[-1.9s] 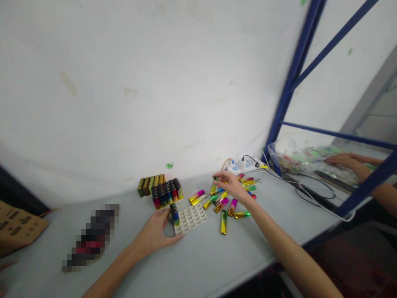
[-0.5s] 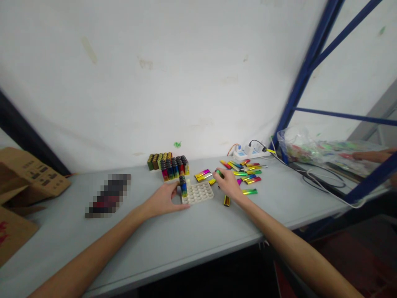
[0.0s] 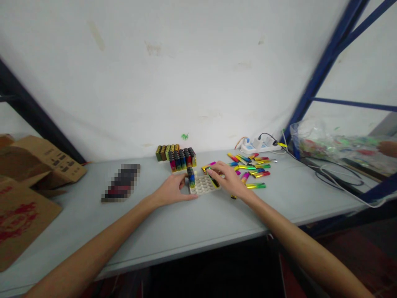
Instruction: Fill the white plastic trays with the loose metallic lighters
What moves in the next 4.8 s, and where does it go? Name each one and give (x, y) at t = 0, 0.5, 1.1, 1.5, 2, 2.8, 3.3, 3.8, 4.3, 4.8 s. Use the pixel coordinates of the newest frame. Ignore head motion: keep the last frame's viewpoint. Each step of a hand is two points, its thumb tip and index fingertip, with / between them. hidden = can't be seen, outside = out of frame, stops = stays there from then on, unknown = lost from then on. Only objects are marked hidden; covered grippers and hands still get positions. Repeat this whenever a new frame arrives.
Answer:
green and gold lighter: (213, 177) (195, 184) (193, 185) (193, 185) (193, 185) (193, 185) (193, 185) (193, 185) (193, 185) hidden
blue and gold lighter: hidden hidden hidden hidden (245, 157) (228, 152) (205, 161) (207, 165) (198, 177) (194, 184)
right hand: (208, 171)/(208, 176) (191, 183)/(196, 184) (242, 155)/(242, 156) (240, 161)/(243, 159) (239, 160)/(244, 163) (225, 160)/(223, 154) (197, 157)/(206, 170) (199, 162)/(205, 172) (193, 175)/(203, 182) (189, 191)/(197, 189)

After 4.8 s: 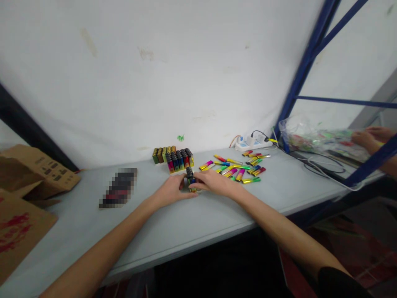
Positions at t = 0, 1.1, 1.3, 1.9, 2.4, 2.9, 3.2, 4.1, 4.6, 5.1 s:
red and gold lighter: hidden hidden hidden (223, 158) (217, 156) (211, 163) (209, 159) (204, 164) (201, 172) (198, 171)
right hand: (189, 190)/(196, 188) (244, 154)/(242, 153) (240, 156)/(237, 156) (228, 158)/(228, 156) (219, 157)/(220, 156) (207, 160)/(209, 166) (204, 157)/(208, 168) (199, 165)/(202, 171) (196, 176)/(201, 177) (194, 176)/(202, 178)

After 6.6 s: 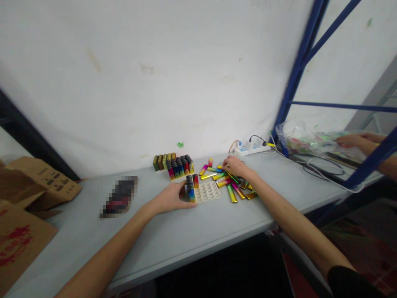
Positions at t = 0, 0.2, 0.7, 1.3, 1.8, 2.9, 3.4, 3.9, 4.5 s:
silver and gold lighter: (221, 167) (222, 165) (215, 163) (207, 169) (210, 167) (197, 183) stops
right hand: (222, 168)/(224, 168) (221, 166)/(222, 164) (210, 161)/(217, 168) (203, 164)/(212, 174) (205, 165)/(211, 172) (196, 184)/(202, 184) (206, 178)/(205, 175) (205, 167)/(205, 166) (209, 168)/(205, 167)

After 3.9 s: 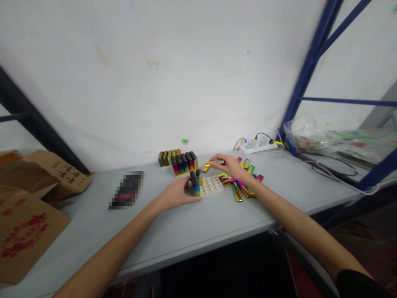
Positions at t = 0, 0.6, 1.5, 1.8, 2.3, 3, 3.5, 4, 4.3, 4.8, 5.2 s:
magenta and gold lighter: (207, 167) (208, 166) (212, 160) (215, 162) (217, 160) (215, 164) (204, 181) stops
magenta and gold lighter: (244, 190) (244, 190) (244, 190) (244, 190) (244, 190) (244, 190) (244, 190) (244, 190) (244, 190) (243, 190) (233, 181)
right hand: (209, 163)/(209, 163) (213, 165)/(209, 163) (209, 162)/(210, 162) (209, 160)/(214, 165) (210, 160)/(219, 168) (209, 165)/(212, 168) (203, 177)/(207, 179) (202, 180)/(207, 177) (228, 173)/(231, 175) (239, 185)/(241, 182) (229, 176)/(230, 179)

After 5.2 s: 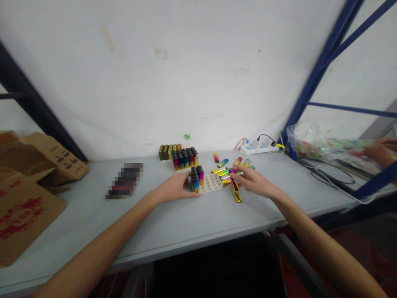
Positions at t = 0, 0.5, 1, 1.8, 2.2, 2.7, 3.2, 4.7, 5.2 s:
magenta and gold lighter: (234, 180) (221, 154) (217, 168) (204, 178) (202, 182) (202, 182) (202, 182) hidden hidden
green and gold lighter: (236, 195) (236, 195) (236, 195) (236, 195) (236, 195) (236, 195) (233, 170) (205, 181) (203, 183)
right hand: (230, 175)/(230, 178) (213, 147)/(219, 159) (210, 167)/(218, 174) (201, 180)/(210, 182) (203, 182)/(209, 181) (231, 185)/(234, 179) (227, 171)/(230, 177) (203, 180)/(213, 186) (201, 189)/(211, 189)

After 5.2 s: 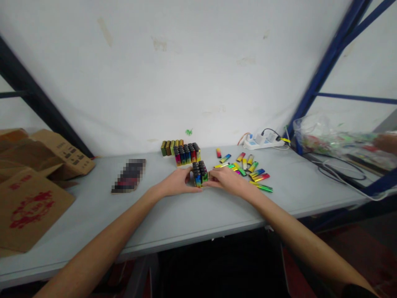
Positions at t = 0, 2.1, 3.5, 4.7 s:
green and gold lighter: (221, 166) (212, 158) (205, 167) (204, 169)
blue and gold lighter: (225, 158) (225, 158) (225, 158) (223, 148)
right hand: (204, 185)/(214, 184) (205, 156)/(211, 166) (204, 163)/(207, 166) (223, 150)/(223, 152)

